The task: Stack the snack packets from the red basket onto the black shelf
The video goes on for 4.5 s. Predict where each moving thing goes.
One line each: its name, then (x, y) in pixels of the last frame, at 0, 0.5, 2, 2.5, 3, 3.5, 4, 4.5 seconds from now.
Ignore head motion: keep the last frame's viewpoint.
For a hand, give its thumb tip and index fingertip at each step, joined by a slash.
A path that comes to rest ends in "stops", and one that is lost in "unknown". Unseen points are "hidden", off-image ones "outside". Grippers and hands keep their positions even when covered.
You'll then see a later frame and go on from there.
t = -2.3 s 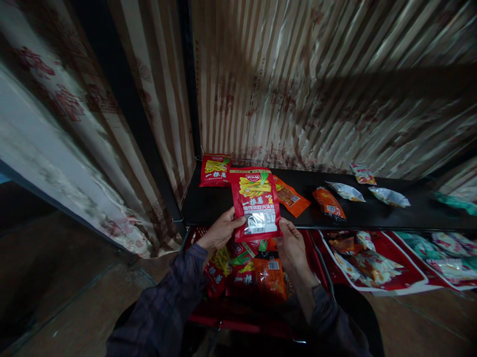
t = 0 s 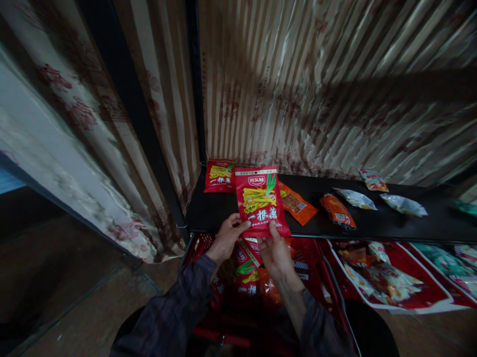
red snack packet with yellow sticks: (260, 203) (252, 201) (220, 184) stops
left hand: (253, 222)/(247, 218) (243, 217)/(238, 212) (211, 203)/(211, 195) (210, 204)/(212, 195) (209, 206)/(212, 198) (214, 211)/(217, 199) stops
right hand: (271, 218)/(266, 222) (263, 221)/(265, 219) (228, 196)/(229, 197) (227, 198)/(231, 193) (228, 198)/(233, 192) (228, 201)/(232, 193) (233, 186)/(237, 180) (228, 181)/(232, 179)

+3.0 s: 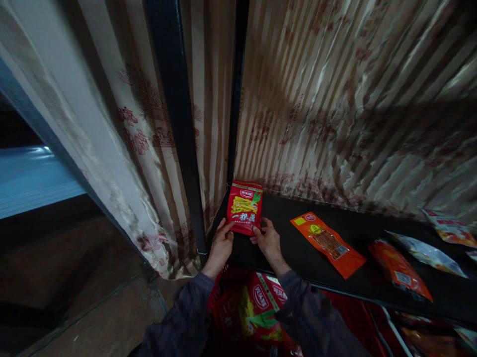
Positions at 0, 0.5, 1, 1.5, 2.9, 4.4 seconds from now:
left hand: (233, 232)/(237, 223) (238, 237)/(242, 225) stops
right hand: (254, 226)/(259, 218) (253, 228)/(258, 219) (259, 212)/(264, 205) (255, 206)/(259, 203) (236, 207)/(236, 196) (232, 197)/(234, 188)

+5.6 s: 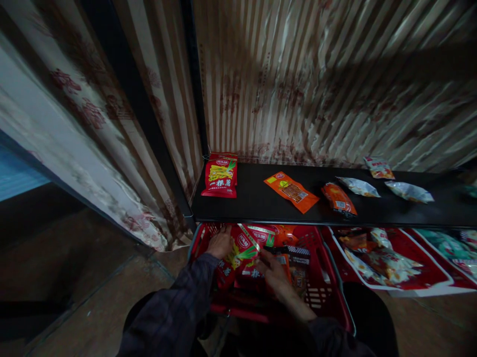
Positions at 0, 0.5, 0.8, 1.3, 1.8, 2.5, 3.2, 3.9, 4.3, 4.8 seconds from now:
red snack packet with yellow sticks: (237, 254) (243, 260) (245, 254) (242, 255) (261, 257) (271, 228) (271, 223) (283, 245) (293, 253) (284, 219)
left hand: (232, 239)/(232, 228) (241, 240)/(239, 244) (245, 239)/(240, 242) (246, 240)/(240, 244) (261, 235)/(256, 239) (263, 206)/(261, 210) (261, 206)/(258, 208) (275, 232)/(268, 224) (278, 227)/(272, 225) (266, 200)/(262, 205)
right hand: (256, 260)/(256, 249) (262, 253)/(260, 253) (265, 248)/(262, 249) (264, 248)/(259, 249) (287, 254)/(285, 246) (288, 227)/(286, 225) (289, 214)/(283, 213) (299, 221)/(295, 224) (310, 220)/(301, 221) (310, 246)/(304, 240)

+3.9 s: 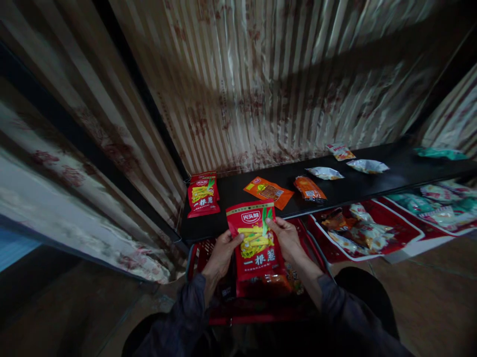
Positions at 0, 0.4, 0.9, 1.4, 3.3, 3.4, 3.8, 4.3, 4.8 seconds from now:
red snack packet with yellow sticks: (255, 246) (259, 249) (251, 222) (253, 218) (255, 240) (255, 241) (256, 237) (257, 232) (244, 231)
left hand: (247, 236)/(245, 230) (245, 232)/(246, 231) (235, 211)/(234, 215) (246, 225)/(243, 224) (238, 233)/(239, 236) (236, 232)/(238, 237) (237, 230)/(238, 235) (257, 241)/(253, 228) (242, 235)/(245, 230)
right hand: (266, 221)/(268, 224) (271, 219)/(269, 221) (280, 240)/(278, 236) (278, 238)/(279, 237) (272, 232)/(271, 230) (272, 231)/(272, 229) (273, 228)/(273, 226) (271, 226)/(270, 225) (250, 253)/(242, 247)

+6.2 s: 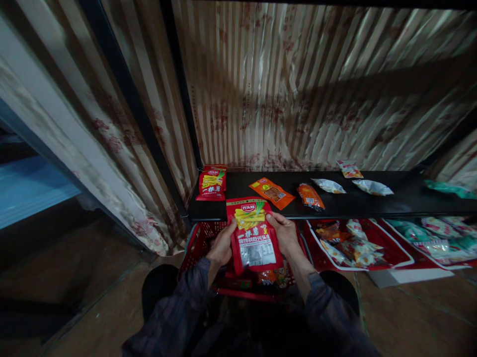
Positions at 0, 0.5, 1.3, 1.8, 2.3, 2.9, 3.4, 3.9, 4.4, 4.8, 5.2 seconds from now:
red snack packet with yellow sticks: (253, 235) (249, 232) (244, 217) (250, 221) (260, 214) (251, 210) (245, 208) (218, 190) (213, 190) stops
left hand: (238, 220)/(245, 221) (237, 219)/(241, 219) (237, 214)/(239, 214) (246, 217)/(249, 213) (245, 222)/(243, 221) (242, 223)/(242, 224) (235, 220)/(235, 221) (208, 203)/(204, 198) (204, 204)/(202, 197) (209, 205)/(207, 196) (213, 205)/(214, 195)
right hand: (266, 216)/(266, 215) (263, 223)/(262, 221) (259, 232)/(253, 223) (244, 245)/(253, 220) (270, 227)/(272, 227) (259, 235)/(261, 229) (251, 230)/(253, 228) (224, 203)/(225, 204) (216, 201)/(218, 202) (216, 203)/(220, 198) (221, 204)/(223, 198)

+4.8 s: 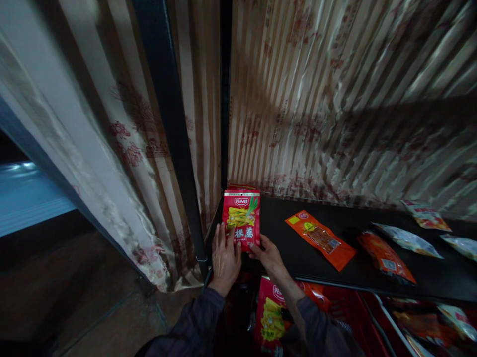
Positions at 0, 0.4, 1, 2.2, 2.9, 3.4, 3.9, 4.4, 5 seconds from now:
red snack packet with yellow sticks: (274, 319) (274, 319) (274, 319) (274, 319) (274, 319) (274, 319) (274, 319) (275, 320) (280, 308)
left hand: (236, 243)/(234, 229) (241, 244)/(244, 229) (241, 244)/(240, 229) (242, 244)/(237, 227) (242, 243)/(237, 226) (241, 244)/(238, 225) (265, 300)/(271, 285) (274, 320)/(272, 317) (278, 327)/(270, 319)
right hand: (248, 244)/(251, 236) (252, 244)/(255, 234) (231, 209)/(231, 200) (241, 212)/(246, 206) (241, 212)/(248, 203) (252, 220)/(256, 210) (322, 329)/(316, 310) outside/(310, 348) (322, 341)/(308, 316)

